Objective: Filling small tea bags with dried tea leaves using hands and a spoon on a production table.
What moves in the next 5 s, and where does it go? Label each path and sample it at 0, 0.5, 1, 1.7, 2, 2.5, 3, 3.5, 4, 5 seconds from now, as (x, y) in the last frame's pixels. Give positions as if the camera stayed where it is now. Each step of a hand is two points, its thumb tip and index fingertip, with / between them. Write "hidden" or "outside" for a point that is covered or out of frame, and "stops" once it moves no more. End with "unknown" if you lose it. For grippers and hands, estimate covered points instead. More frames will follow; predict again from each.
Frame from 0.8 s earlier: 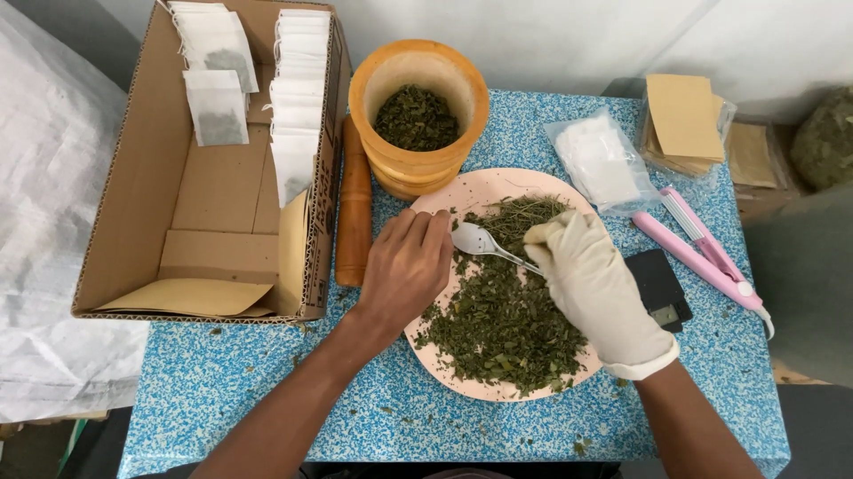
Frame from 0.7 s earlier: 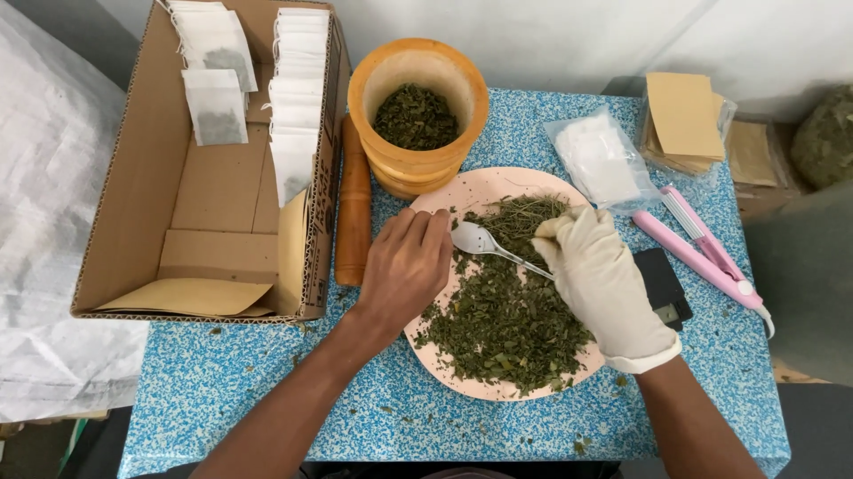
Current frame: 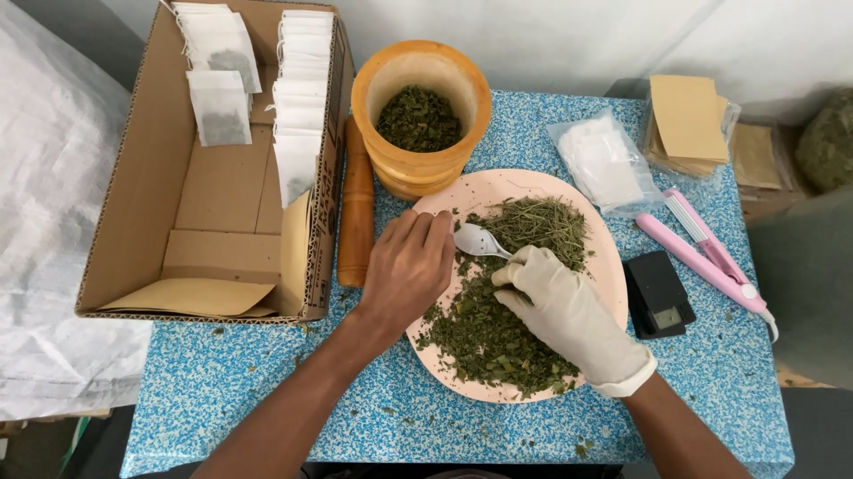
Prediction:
pile of dried tea leaves: (490, 335) (490, 335) (490, 335) (467, 337) (466, 330) (468, 319) (550, 313) (546, 314) (542, 315) (518, 338)
left hand: (448, 227)/(449, 219) (446, 227)/(448, 219) (445, 227)/(449, 219) (444, 227)/(449, 224) (443, 226)/(447, 224) (443, 223)/(447, 222) (429, 215)/(437, 213) (432, 214)/(436, 211) (435, 214)/(438, 216) (440, 214)/(443, 216)
right hand: (497, 293)/(495, 281) (523, 278)/(522, 275) (507, 291)/(491, 277) (477, 348)/(448, 310) (467, 370)/(444, 331) (450, 360)/(441, 323) (415, 338)/(410, 285) (468, 293)/(432, 274) (453, 359)/(435, 325) (491, 301)/(491, 282)

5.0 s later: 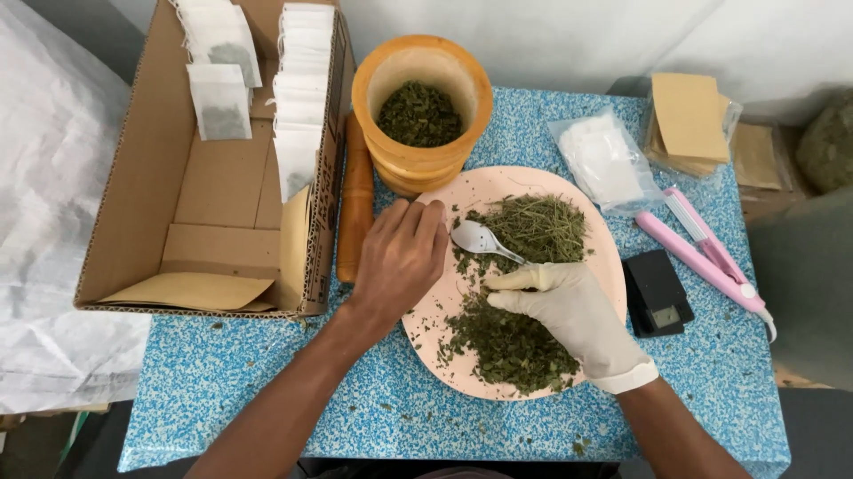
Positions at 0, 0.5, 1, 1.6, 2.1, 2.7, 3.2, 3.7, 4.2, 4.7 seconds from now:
handful of dried tea leaves: (507, 291) (487, 194) hidden hidden hidden hidden hidden hidden hidden hidden
handful of dried tea leaves: hidden hidden hidden hidden (497, 341) (523, 310) (531, 271) (426, 81) hidden hidden
right hand: (488, 301)/(488, 282) (468, 179)/(470, 165) (433, 90)/(420, 69) (507, 369)/(482, 318) (496, 379)/(477, 351) (522, 312)/(506, 301) (531, 269)/(521, 254) (442, 71)/(439, 49) (483, 117)/(474, 112) (561, 368)/(536, 292)

